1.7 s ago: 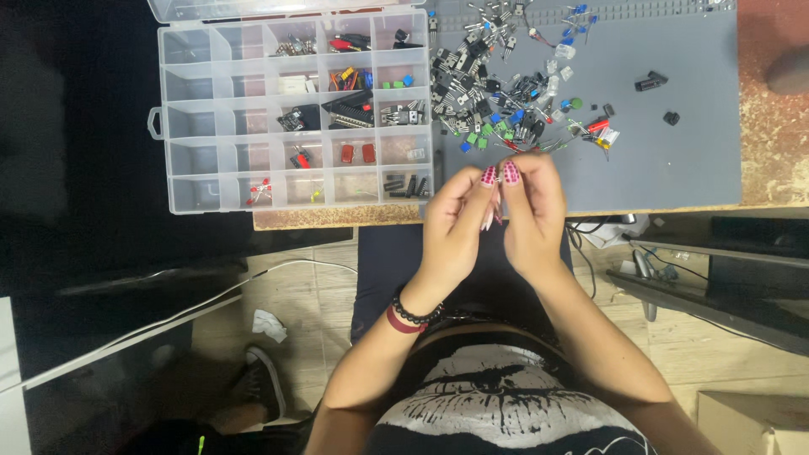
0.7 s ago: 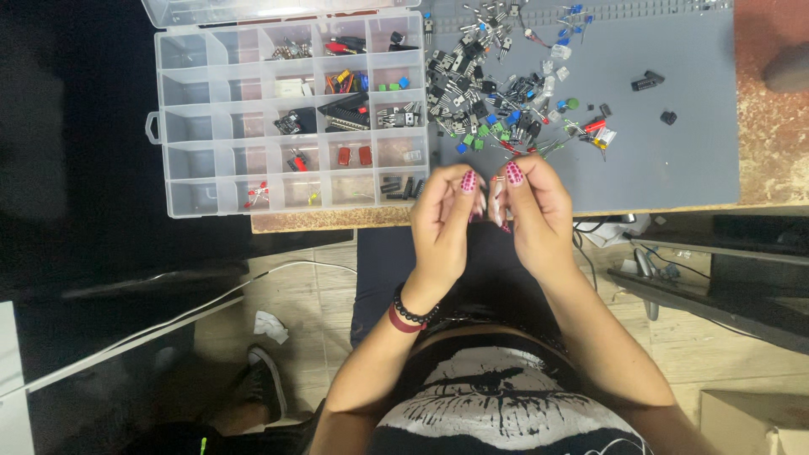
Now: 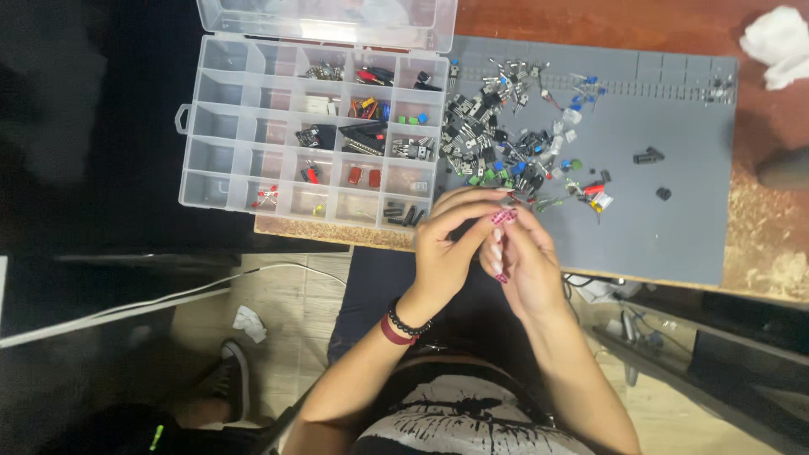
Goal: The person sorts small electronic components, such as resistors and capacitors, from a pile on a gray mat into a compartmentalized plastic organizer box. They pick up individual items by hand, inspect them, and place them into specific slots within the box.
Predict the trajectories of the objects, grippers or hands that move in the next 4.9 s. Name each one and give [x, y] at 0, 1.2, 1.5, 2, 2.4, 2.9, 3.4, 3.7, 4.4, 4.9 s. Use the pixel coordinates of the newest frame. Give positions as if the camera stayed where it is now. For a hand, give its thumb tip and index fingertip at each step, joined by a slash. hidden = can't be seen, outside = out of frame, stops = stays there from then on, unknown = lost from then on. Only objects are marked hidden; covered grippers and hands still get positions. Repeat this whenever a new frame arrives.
small clear LED with wire legs: [508, 205] [472, 221] hidden hidden hidden hidden [229, 185] stops
small clear LED with wire legs: hidden hidden hidden hidden hidden hidden hidden [515, 204] [501, 208] [493, 210]
left hand: [500, 217]/[505, 207] [459, 225]/[462, 215] [271, 191]/[264, 191] [243, 195]/[248, 194] [245, 188]/[253, 182] [396, 208]/[403, 204] [447, 214]/[451, 212] [448, 214]/[452, 211] [495, 215]/[493, 203] [481, 213]/[482, 205]
right hand: [507, 216]/[495, 219] [563, 223]/[535, 239] [557, 219]/[530, 237] [550, 212]/[533, 231] [558, 212]/[538, 231] [517, 218]/[534, 209] [511, 216]/[519, 215] [514, 213]/[519, 215] [505, 219]/[494, 218] [504, 220]/[485, 220]

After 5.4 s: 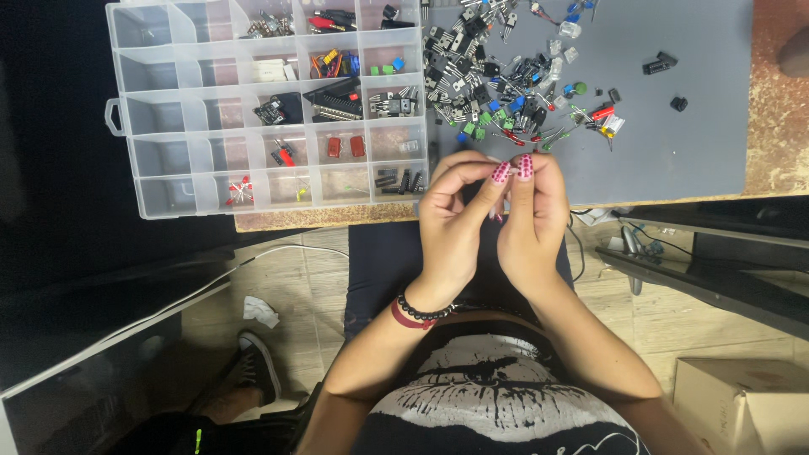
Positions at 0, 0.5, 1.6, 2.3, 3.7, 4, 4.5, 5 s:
small clear LED with wire legs: [514, 167] [515, 169] [509, 166] [519, 169] [534, 169] [526, 168] [530, 167] [508, 164]
left hand: [503, 174]/[504, 168] [510, 178]/[511, 159] [504, 180]/[504, 146] [513, 180]/[513, 167] [531, 179]/[523, 172] [509, 174]/[518, 154] [521, 184]/[530, 161] [492, 171]/[498, 158]
right hand: [526, 169]/[501, 174] [523, 173]/[501, 177] [515, 168]/[497, 180] [529, 180]/[506, 181] [525, 173]/[507, 181] [537, 166]/[518, 182] [538, 173]/[514, 180] [551, 168]/[520, 195]

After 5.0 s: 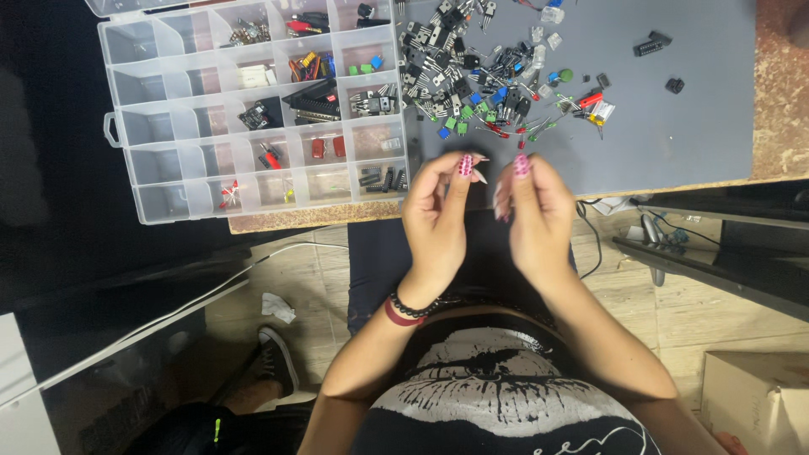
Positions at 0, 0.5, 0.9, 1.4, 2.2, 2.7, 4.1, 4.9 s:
small clear LED with wire legs: [482, 159] [492, 168] [486, 168] [492, 167] [492, 174] [493, 173] [492, 167] [480, 165]
left hand: [466, 167]/[472, 153] [480, 181]/[480, 164] [466, 171]/[479, 162] [484, 175]/[495, 184] [484, 184]/[496, 186] [482, 182]/[496, 193] [475, 172]/[476, 159] [471, 167]/[475, 189]
right hand: [525, 162]/[498, 190] [504, 166]/[492, 197] [507, 164]/[492, 192] [502, 165]/[499, 184] [502, 169]/[497, 182] [507, 172]/[489, 197] [508, 171]/[486, 175] [489, 171]/[480, 192]

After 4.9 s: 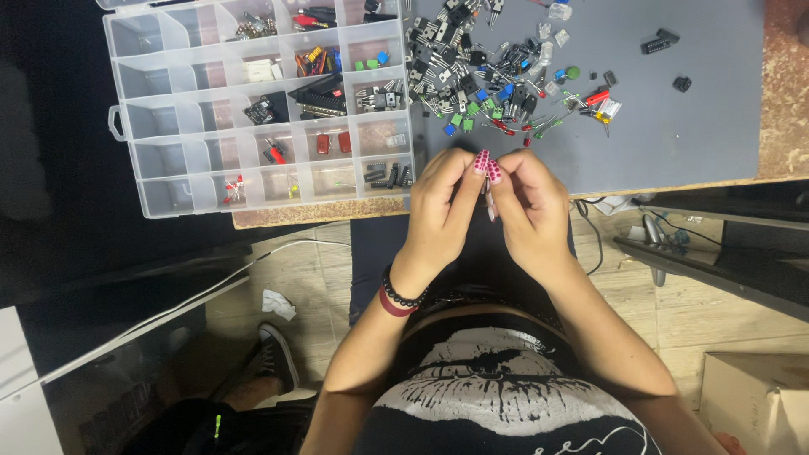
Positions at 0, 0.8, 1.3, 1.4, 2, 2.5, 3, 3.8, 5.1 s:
small clear LED with wire legs: [488, 162] [491, 160] [487, 163] [485, 164] [502, 172] [503, 173] [503, 168] [498, 169] [499, 156]
left hand: [480, 164]/[483, 186] [482, 162]/[482, 181] [479, 165]/[470, 187] [479, 167]/[470, 190] [495, 175]/[498, 199] [485, 185]/[496, 151] [502, 183]/[499, 172] [499, 185]/[480, 152] [491, 165]/[503, 179]
right hand: [496, 168]/[487, 189] [505, 167]/[491, 188] [500, 168]/[485, 185] [498, 173]/[489, 173] [513, 175]/[492, 181] [519, 172]/[499, 178] [508, 180]/[490, 186] [506, 171]/[508, 152] [507, 159]/[501, 164]

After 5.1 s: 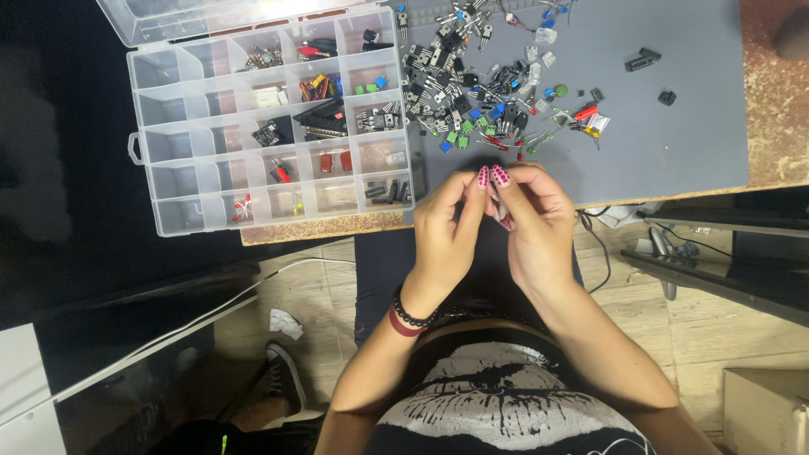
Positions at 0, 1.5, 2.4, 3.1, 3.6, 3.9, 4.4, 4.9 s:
small clear LED with wire legs: [489, 172] [494, 185] [471, 190] [405, 206] [233, 230] hidden hidden hidden
left hand: [481, 181]/[493, 193] [466, 181]/[484, 199] [460, 198]/[473, 212] [391, 221]/[390, 208] [242, 228]/[234, 229] [201, 227]/[201, 218] [233, 210]/[216, 209] [251, 211]/[237, 212]
right hand: [497, 174]/[491, 180] [516, 175]/[498, 202] [488, 185]/[474, 204] [422, 204]/[416, 224] [448, 186]/[450, 191] [506, 155]/[514, 166] [610, 113]/[617, 131] [474, 155]/[483, 131]

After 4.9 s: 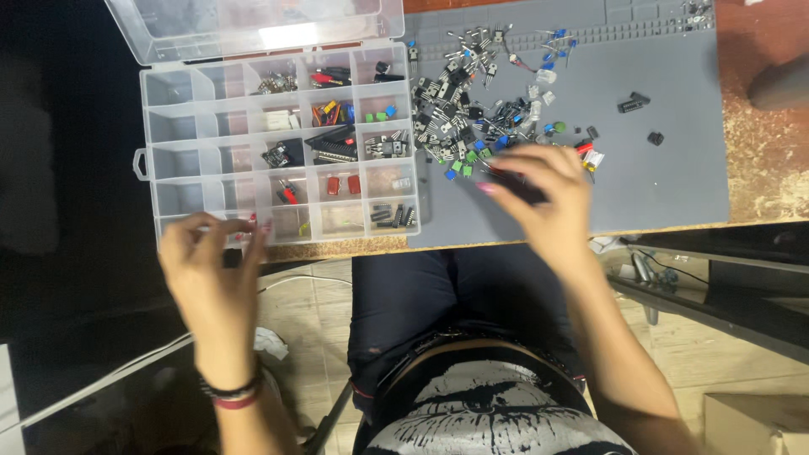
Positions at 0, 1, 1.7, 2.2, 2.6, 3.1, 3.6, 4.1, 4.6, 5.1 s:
green screw terminal block: [456, 166] [497, 147] hidden hidden hidden hidden [456, 213] [468, 238] [464, 226] [459, 233]
left hand: [260, 230]/[247, 231] [443, 227]/[444, 219] [464, 220]/[472, 198] [465, 227]/[474, 207] [467, 224]/[473, 204] [470, 226]/[468, 205] [457, 228]/[460, 209] [452, 228]/[470, 224] [458, 222]/[470, 216] [453, 227]/[467, 219]
right hand: [482, 184]/[492, 162] [495, 150]/[505, 145] [472, 218]/[485, 182] [480, 220]/[476, 188] [462, 226]/[478, 189] [476, 216]/[472, 190] [462, 238]/[472, 200] [453, 239]/[461, 226] [447, 228]/[458, 220] [446, 230]/[451, 225]

